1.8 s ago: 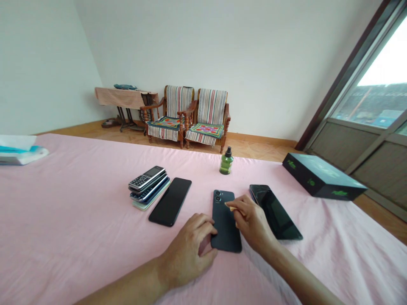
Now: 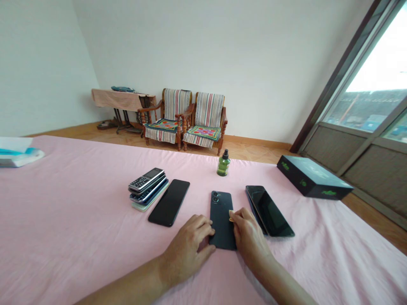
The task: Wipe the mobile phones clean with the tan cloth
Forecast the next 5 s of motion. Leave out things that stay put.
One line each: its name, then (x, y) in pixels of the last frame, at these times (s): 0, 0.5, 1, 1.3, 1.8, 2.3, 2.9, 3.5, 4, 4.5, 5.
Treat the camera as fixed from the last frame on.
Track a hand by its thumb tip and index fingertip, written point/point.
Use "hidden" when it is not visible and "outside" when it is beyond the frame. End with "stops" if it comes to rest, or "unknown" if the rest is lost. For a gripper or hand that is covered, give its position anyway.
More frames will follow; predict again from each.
tan cloth: (231, 215) (227, 231) (213, 200) (218, 211) (232, 238) (239, 230) (225, 189) (215, 223) (273, 203) (290, 217) (289, 217)
dark blue dual-camera smartphone: (223, 220) (222, 219) (222, 223) (220, 217) (221, 220) (220, 220) (212, 213) (213, 212) (204, 213) (230, 218) (268, 208)
left hand: (213, 246)/(218, 238) (212, 246)/(219, 238) (212, 249)/(218, 239) (195, 245)/(210, 235) (203, 239)/(216, 229) (216, 257)/(220, 228) (206, 239)/(214, 221) (205, 240)/(214, 220) (199, 217)/(197, 215) (224, 220)/(218, 223) (262, 205)/(257, 202)
right hand: (238, 222)/(225, 218) (235, 238)/(220, 234) (218, 199)/(207, 204) (218, 227)/(206, 233) (235, 242)/(221, 242) (226, 216)/(223, 215) (224, 188)/(216, 183) (223, 234)/(206, 222) (270, 202)/(265, 193) (284, 200)/(283, 198) (284, 199)/(282, 198)

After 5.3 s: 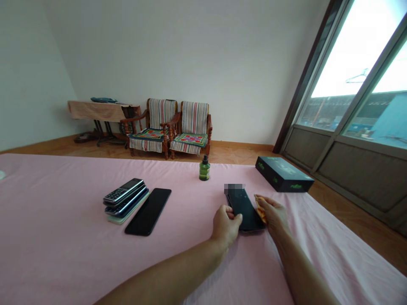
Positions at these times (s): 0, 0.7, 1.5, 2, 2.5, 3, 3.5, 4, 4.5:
tan cloth: (261, 213) (255, 208) (253, 207) (253, 203) (241, 206) (234, 210) (227, 213) (221, 215) (194, 240)
black smartphone: (149, 211) (149, 211) (149, 211) (149, 211) (149, 211) (152, 211) (169, 217) (192, 225) (187, 221)
left hand: (240, 216)/(235, 213) (242, 200)/(228, 191) (241, 196)/(228, 192) (242, 210)/(227, 192) (155, 228)/(147, 197) (150, 229)/(145, 203) (165, 235)/(160, 204) (189, 260)/(188, 218) (185, 235)/(185, 240)
right hand: (256, 198)/(256, 195) (250, 196)/(248, 195) (249, 195)/(247, 193) (252, 195)/(251, 191) (237, 204)/(233, 196) (231, 205)/(226, 199) (222, 206)/(218, 205) (219, 211)/(216, 213) (184, 238)/(178, 240)

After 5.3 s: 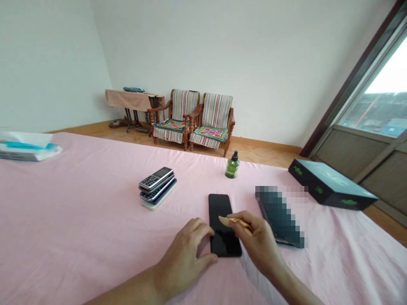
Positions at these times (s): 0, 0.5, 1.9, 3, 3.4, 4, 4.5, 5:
tan cloth: (231, 222) (211, 194) (221, 248) (219, 250) (230, 193) (229, 224) (227, 230) (222, 202)
left hand: (215, 258)/(217, 241) (218, 269)/(216, 232) (215, 262)/(216, 228) (212, 253)/(216, 225) stops
right hand: (230, 221)/(225, 222) (216, 193)/(208, 194) (230, 250)/(215, 256) (229, 256)/(216, 267) (232, 193)/(224, 194) (235, 228)/(224, 230) (234, 234)/(221, 233) (229, 204)/(220, 208)

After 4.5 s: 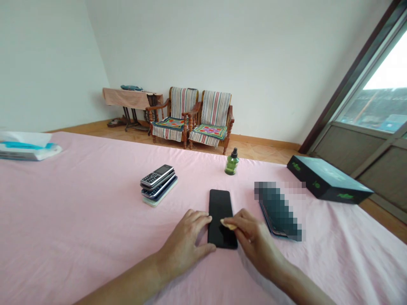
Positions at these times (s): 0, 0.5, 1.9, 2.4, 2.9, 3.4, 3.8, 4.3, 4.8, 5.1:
tan cloth: (228, 225) (223, 198) (230, 194) (232, 207) (237, 244) (228, 191) (221, 196) (211, 202) (209, 233) (220, 249)
left hand: (214, 249)/(216, 221) (214, 249)/(216, 220) (217, 250)/(219, 223) (217, 248)/(221, 222) (218, 249)/(220, 221) (218, 251)/(219, 222) (220, 253)/(219, 223) (218, 251)/(219, 221) (214, 245)/(218, 215) (222, 256)/(219, 221)
right hand: (235, 228)/(223, 227) (229, 200)/(221, 204) (235, 194)/(229, 200) (239, 212)/(232, 218) (243, 253)/(230, 254) (233, 192)/(227, 197) (219, 191)/(214, 198) (218, 203)/(210, 210) (218, 233)/(208, 241) (226, 249)/(216, 261)

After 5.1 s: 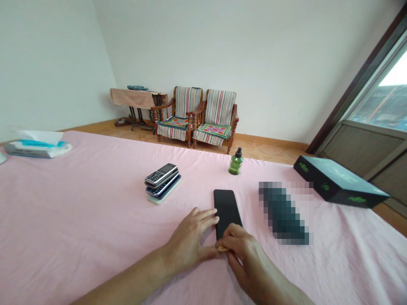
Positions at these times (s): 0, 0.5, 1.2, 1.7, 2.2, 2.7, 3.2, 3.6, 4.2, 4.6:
tan cloth: (222, 248) (227, 252) (243, 233) (243, 226) (252, 226) (246, 228) (241, 229) (244, 227) (257, 212) (266, 202)
black smartphone: (228, 218) (227, 218) (229, 217) (229, 218) (228, 215) (224, 213) (223, 211) (224, 211) (233, 216) (238, 220)
left hand: (224, 256)/(222, 220) (221, 257)/(221, 221) (220, 250)/(222, 221) (219, 248)/(225, 224) (220, 250)/(226, 220) (218, 247)/(222, 220) (216, 243)/(223, 215) (216, 241)/(230, 227) (214, 240)/(227, 232) (216, 246)/(230, 239)
right hand: (228, 249)/(218, 261) (230, 253)/(221, 265) (252, 237)/(237, 241) (244, 227)/(235, 226) (246, 216)/(238, 216) (241, 221)/(233, 217) (235, 224)/(225, 221) (238, 222)/(229, 218) (250, 211)/(245, 207) (264, 203)/(258, 197)

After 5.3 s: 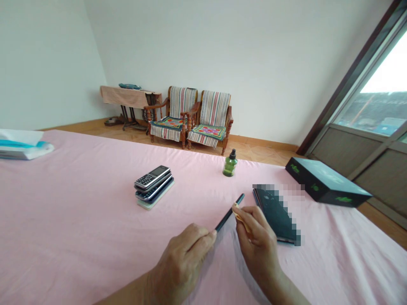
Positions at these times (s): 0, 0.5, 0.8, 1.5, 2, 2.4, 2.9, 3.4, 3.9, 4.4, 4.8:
tan cloth: (238, 214) (244, 204) (239, 196) (235, 203) (228, 212) (211, 239) (231, 211) (246, 194) (244, 193) (241, 205) (246, 196)
black smartphone: (226, 220) (220, 221) (220, 220) (219, 220) (222, 223) (224, 221) (223, 222) (224, 221) (223, 221) (222, 221) (219, 214)
left hand: (207, 247)/(220, 239) (204, 237)/(211, 235) (204, 237)/(213, 235) (205, 237)/(213, 235) (207, 240)/(216, 238) (203, 240)/(210, 231) (207, 238)/(216, 232) (205, 238)/(214, 235) (204, 235)/(212, 233) (203, 234)/(210, 231) (195, 220)/(203, 218)
right hand: (241, 220)/(229, 208) (245, 208)/(235, 200) (241, 198)/(231, 192) (241, 206)/(230, 198) (232, 213)/(221, 207) (218, 241)/(204, 226) (236, 217)/(224, 201) (248, 197)/(240, 192) (246, 196)/(238, 192) (245, 210)/(240, 214) (248, 203)/(241, 203)

